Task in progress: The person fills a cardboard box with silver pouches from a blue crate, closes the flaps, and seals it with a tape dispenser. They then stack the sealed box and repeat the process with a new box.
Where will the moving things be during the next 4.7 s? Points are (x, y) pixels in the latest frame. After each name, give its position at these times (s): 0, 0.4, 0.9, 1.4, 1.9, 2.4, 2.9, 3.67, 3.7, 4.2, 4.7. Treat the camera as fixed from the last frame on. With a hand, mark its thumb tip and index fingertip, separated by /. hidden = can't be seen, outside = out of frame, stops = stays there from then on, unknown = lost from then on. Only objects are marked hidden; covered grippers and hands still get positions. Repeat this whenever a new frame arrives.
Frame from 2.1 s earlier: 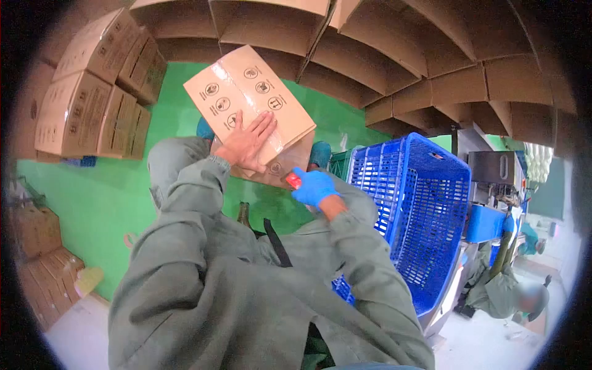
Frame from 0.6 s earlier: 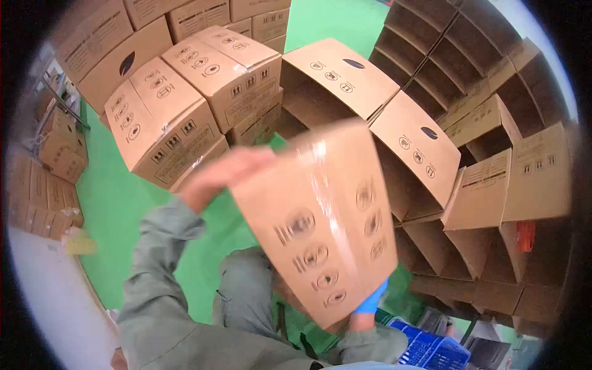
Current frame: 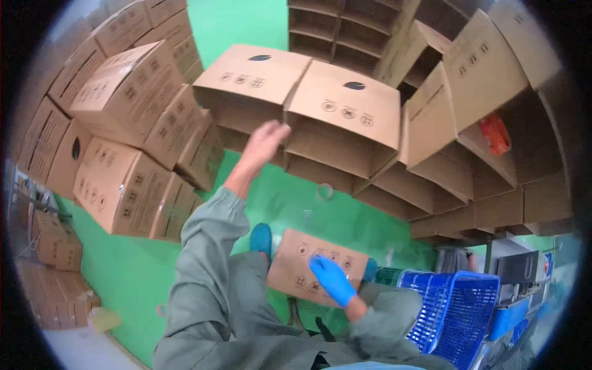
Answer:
cardboard box: (342, 118) (339, 119) (337, 217) (348, 270) (333, 279) stops
silver foil pouch: hidden (439, 324) (439, 324) (441, 329) (483, 299) (424, 307) (339, 308) stops
silver foil pouch: hidden hidden hidden hidden hidden hidden (447, 344) (485, 338) (483, 335) (373, 288) (368, 309)
left hand: (286, 127)/(280, 122) (327, 107)/(326, 105) (297, 274)/(280, 274) (345, 334)/(349, 330) (336, 342)/(335, 337) (406, 324)/(391, 297) (324, 328)/(321, 308) (394, 343)/(392, 320) (408, 343)/(410, 320) (345, 302)/(330, 287) (347, 321)/(335, 308)
right hand: (310, 264)/(312, 259) (407, 310)/(405, 300) (455, 344)/(459, 342) (458, 325)/(455, 329) (513, 334)/(514, 322) (380, 347)/(419, 310) (417, 326)/(422, 315) (490, 356)/(496, 345) (491, 359)/(498, 347) (386, 313)/(394, 306) (407, 336)/(414, 330)

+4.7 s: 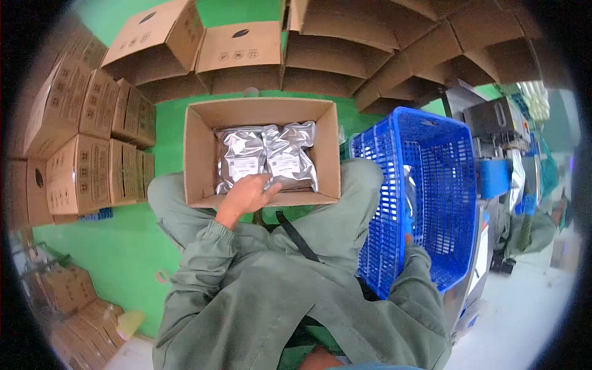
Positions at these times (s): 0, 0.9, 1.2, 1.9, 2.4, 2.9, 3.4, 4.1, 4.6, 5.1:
silver foil pouch: (410, 194) (326, 65) (245, 155) (239, 152) (239, 152) (239, 152) (239, 152) (239, 152) hidden hidden
silver foil pouch: hidden hidden hidden (406, 184) (432, 121) (282, 144) (292, 152) stops
silver foil pouch: hidden hidden hidden hidden hidden hidden hidden (443, 96) (238, 157) (233, 149)
left hand: (279, 187)/(269, 181) (266, 109)/(261, 97) (233, 188)/(225, 180) (243, 184)/(251, 168) (365, 156)/(366, 122) (279, 161)/(268, 155) (287, 180)/(297, 148) (344, 144)/(348, 128) (228, 174)/(216, 160) (232, 169)/(226, 145)
right hand: (397, 217)/(402, 209) (301, 134)/(325, 104) (268, 199)/(276, 183) (399, 205)/(399, 209) (439, 223)/(460, 201) (298, 166)/(312, 150) (393, 214)/(398, 206) (470, 203)/(489, 169) (260, 182)/(262, 169) (400, 205)/(401, 204)

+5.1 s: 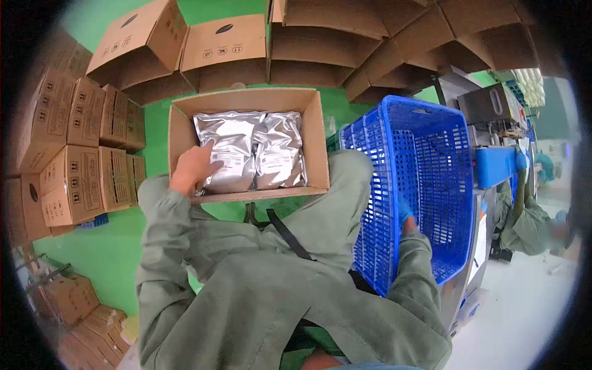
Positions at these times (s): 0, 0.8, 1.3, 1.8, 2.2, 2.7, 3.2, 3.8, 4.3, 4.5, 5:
silver foil pouch: hidden (270, 197) (270, 161) (279, 145) (274, 150) (243, 144) (243, 144) (243, 144) hidden hidden hidden
left hand: (218, 169)/(212, 144) (313, 89)/(301, 64) (250, 173)/(266, 162) (272, 181)/(278, 133) (207, 158)/(200, 121) (196, 137)/(178, 122) (245, 180)/(268, 156) (238, 193)/(226, 162) (237, 145)/(226, 124) (231, 148)/(217, 131) (222, 138)/(207, 121)
right hand: (395, 196)/(396, 194) (422, 121)/(423, 72) (330, 166)/(324, 157) (285, 148)/(280, 123) (273, 177)/(265, 126) (313, 127)/(324, 116) (279, 141)/(275, 137) (245, 136)/(245, 113) (253, 133)/(259, 110) (291, 20)/(298, 11) outside

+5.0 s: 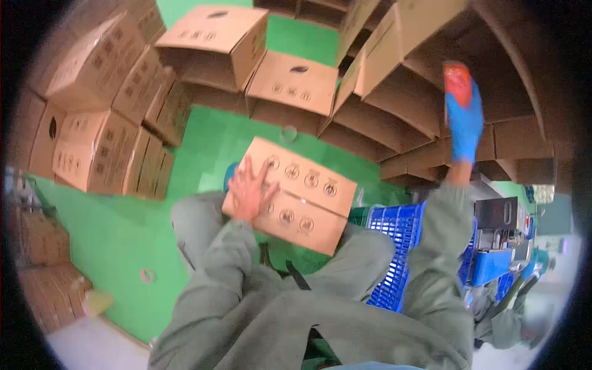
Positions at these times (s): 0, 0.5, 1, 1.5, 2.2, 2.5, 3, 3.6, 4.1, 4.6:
cardboard box: (290, 196) (290, 191) (288, 190) (288, 190) (290, 190) (287, 182) (278, 165) (276, 168) (275, 176) (78, 155)
red tape dispenser: (457, 85) (320, 200) (321, 198) (271, 170) (349, 221) (347, 218) (322, 217) (451, 63) stops
left hand: (276, 186)/(267, 164) (286, 182)/(283, 166) (299, 180)/(303, 177) (225, 144)/(225, 139) (324, 241)/(321, 198) (323, 235)/(319, 190) (306, 218)/(306, 177) (240, 126)/(244, 133) (221, 138)/(231, 150) unknown
right hand: (442, 93)/(457, 79) (327, 215)/(326, 185) (325, 215)/(328, 182) (280, 182)/(268, 159) (352, 235)/(344, 211) (355, 234)/(348, 208) (325, 228)/(324, 212) (456, 78)/(465, 59) (328, 193)/(308, 190) (153, 135)/(142, 132)

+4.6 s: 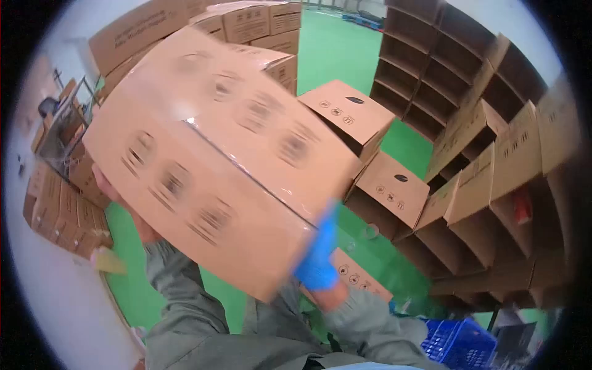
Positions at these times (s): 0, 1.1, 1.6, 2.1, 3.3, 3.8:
cardboard box: (217, 162) (193, 130) stops
cardboard box: (347, 116) (365, 131) (383, 292) (382, 306) (386, 310) (386, 310)
silver foil pouch: hidden hidden outside (448, 367) (365, 302) (365, 302)
silver foil pouch: hidden hidden hidden outside outside (449, 369)
left hand: (110, 172)/(122, 137) (370, 133)/(368, 132) (328, 310)/(332, 305) (336, 334)/(340, 320) (344, 324)/(342, 311) (355, 339)/(358, 322)
right hand: (323, 204)/(302, 191) (411, 344)/(408, 339) outside outside (435, 355)/(447, 350) outside

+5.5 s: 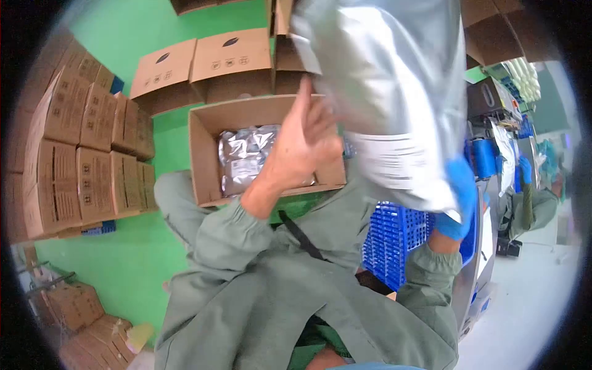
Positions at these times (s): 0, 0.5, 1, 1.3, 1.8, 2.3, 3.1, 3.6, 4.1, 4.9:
silver foil pouch: (388, 102) (243, 156) (247, 152) (247, 152) (247, 152) (247, 152) (247, 152) hidden hidden hidden
silver foil pouch: hidden hidden (404, 182) (422, 173) (291, 85) (292, 151) (286, 148) stops
silver foil pouch: hidden hidden hidden hidden hidden hidden (307, 97) (223, 101) (230, 146) (246, 146)
left hand: (331, 137)/(314, 100) (237, 186)/(224, 175) (240, 181)/(229, 169) (256, 174)/(250, 164) (284, 110)/(269, 100) (282, 186)/(285, 154) (299, 122)/(316, 109) (178, 76)/(190, 57) (254, 162)/(255, 131) (196, 188)/(182, 164)
right hand: (446, 177)/(445, 157) (278, 171)/(275, 154) (400, 199)/(402, 198) (434, 175)/(433, 180) (332, 139)/(341, 116) (397, 194)/(396, 188) (389, 212)/(395, 183) (260, 121)/(265, 92) (255, 181)/(259, 171) (506, 198)/(497, 200)

